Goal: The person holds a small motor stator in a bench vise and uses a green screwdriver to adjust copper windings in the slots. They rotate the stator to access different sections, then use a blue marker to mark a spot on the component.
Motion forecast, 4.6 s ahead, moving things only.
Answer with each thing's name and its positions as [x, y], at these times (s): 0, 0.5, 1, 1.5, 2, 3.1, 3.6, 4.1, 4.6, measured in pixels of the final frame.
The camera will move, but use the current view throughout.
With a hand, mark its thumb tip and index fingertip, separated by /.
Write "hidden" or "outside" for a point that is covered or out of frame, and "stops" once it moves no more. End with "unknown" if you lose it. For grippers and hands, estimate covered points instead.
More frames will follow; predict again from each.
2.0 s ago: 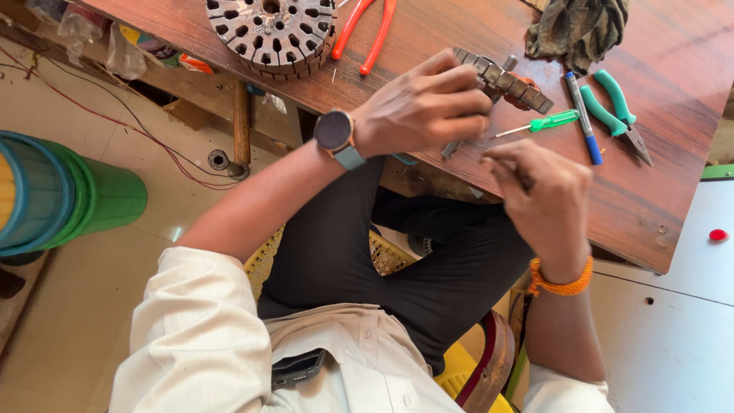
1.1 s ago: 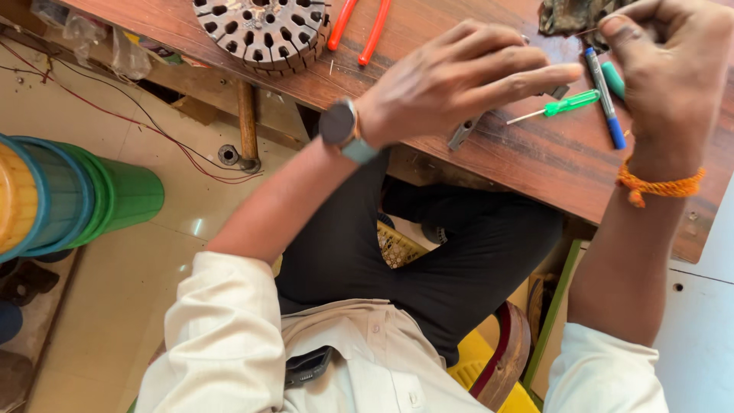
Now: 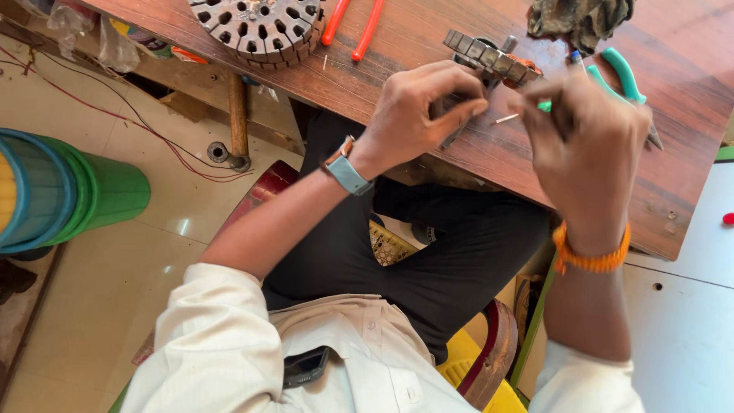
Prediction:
small motor stator with copper windings: [493, 60] [501, 60] [501, 61] [515, 76] [512, 68] [498, 60] [514, 74] [506, 74] [495, 62]
thin copper wire: hidden hidden hidden [593, 50] hidden hidden [568, 72] hidden hidden
left hand: [479, 107]/[473, 97] [488, 86]/[485, 79] [483, 76]/[479, 69] [509, 61]/[576, 26] [502, 80]/[549, 53] [481, 76]/[480, 65] [486, 54]/[559, 24] [495, 62]/[565, 21] [456, 113]/[470, 105]
right hand: [523, 101]/[534, 105] [526, 19]/[533, 12] [539, 10]/[543, 11] [611, 50]/[608, 60] [492, 122]/[493, 120] [558, 23]/[562, 23] [584, 67]/[585, 73] [520, 99]/[521, 91] [468, 160]/[474, 155]

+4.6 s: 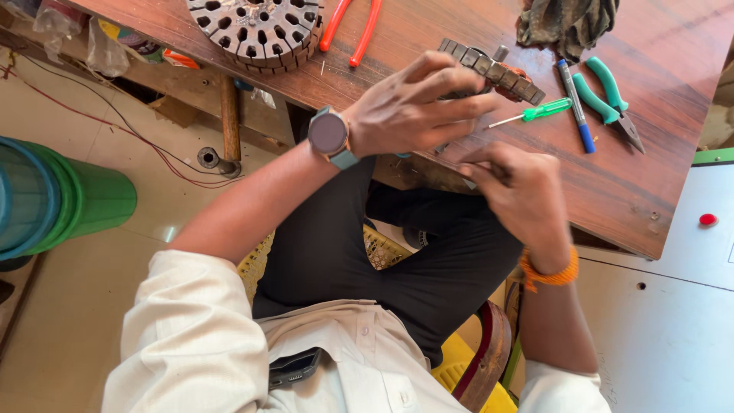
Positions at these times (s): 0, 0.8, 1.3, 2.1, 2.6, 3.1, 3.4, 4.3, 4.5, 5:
small motor stator with copper windings: [492, 71] [495, 70] [508, 82] [504, 78] [504, 78] [504, 77] [506, 78] [508, 78] [513, 78] [507, 77]
thin copper wire: hidden hidden [582, 62] [525, 97] hidden hidden hidden hidden hidden hidden
left hand: [454, 120]/[468, 112] [485, 83]/[481, 80] [484, 64]/[550, 29] [484, 55]/[560, 15] [478, 59]/[563, 15] [483, 72]/[535, 33] [481, 59]/[550, 31] [489, 72]/[527, 64] [488, 74]/[529, 69] [484, 67]/[537, 19]
right hand: [466, 165]/[471, 161] [544, 35]/[546, 31] [611, 54]/[605, 66] [534, 121]/[539, 122] [509, 130]/[508, 125] [517, 131]/[518, 130] [515, 131]/[512, 123] [566, 99]/[551, 98] [532, 131]/[517, 125] [449, 187]/[438, 175]

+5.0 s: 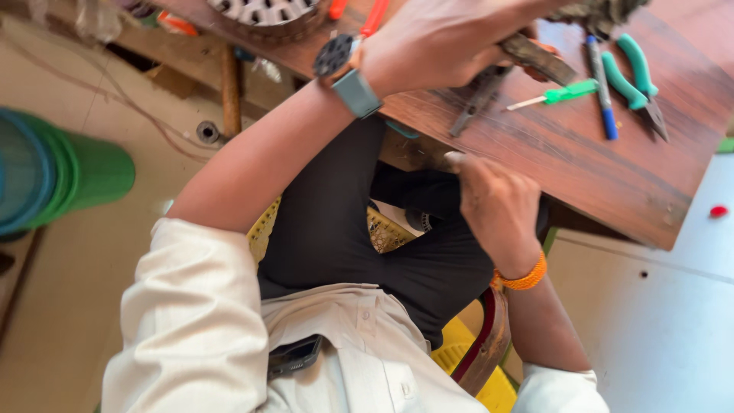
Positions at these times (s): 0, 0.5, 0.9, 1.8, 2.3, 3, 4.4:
small motor stator with copper windings: [530, 57] [525, 63] [519, 46] [519, 46] [529, 43] [543, 36] [544, 24]
blue permanent marker: [601, 85] [608, 85] [719, 196] [668, 77] outside outside outside
blue marker cap: [609, 124] [584, 169] [564, 205] [517, 46] outside outside outside
left hand: [507, 45]/outside [502, 61]/[550, 42] [534, 208]/[584, 161] [510, 68]/[495, 66] outside outside outside
right hand: [461, 173]/[450, 161] [593, 115]/[612, 95] [600, 204]/[585, 191] [715, 258]/[698, 244] [554, 89]/[584, 79] [542, 90]/[559, 71] [568, 87]/[584, 75]

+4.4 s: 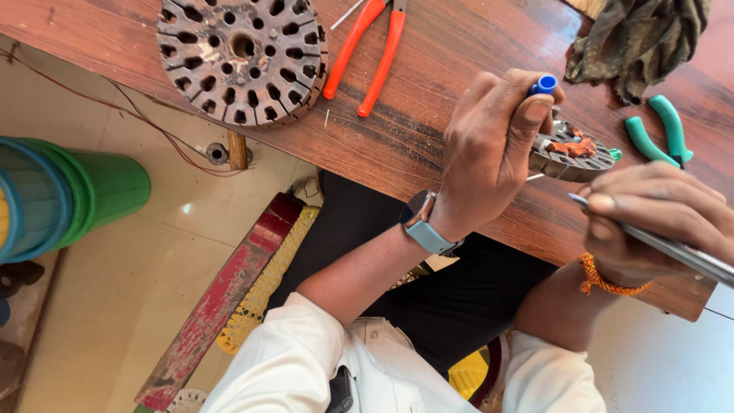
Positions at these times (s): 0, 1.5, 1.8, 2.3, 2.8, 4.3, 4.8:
small motor stator with copper windings: [562, 151] [557, 158] [557, 157] [539, 171] stops
blue permanent marker: [659, 241] [623, 275] [627, 274] [663, 331] outside [630, 155] [614, 171]
blue marker cap: [542, 86] [522, 141] [521, 140] [528, 211] [645, 373] [604, 205] [593, 208]
left hand: [549, 98]/[554, 96] [563, 118]/[552, 93] [563, 119]/[553, 92] [571, 153]/[580, 117] [579, 276]/[621, 260] outside outside
right hand: [588, 214]/[609, 196] [565, 191]/[584, 178] [566, 186]/[583, 175] [626, 270]/[635, 227] [708, 355]/[698, 293] [603, 143]/[606, 159] [603, 148]/[586, 162]

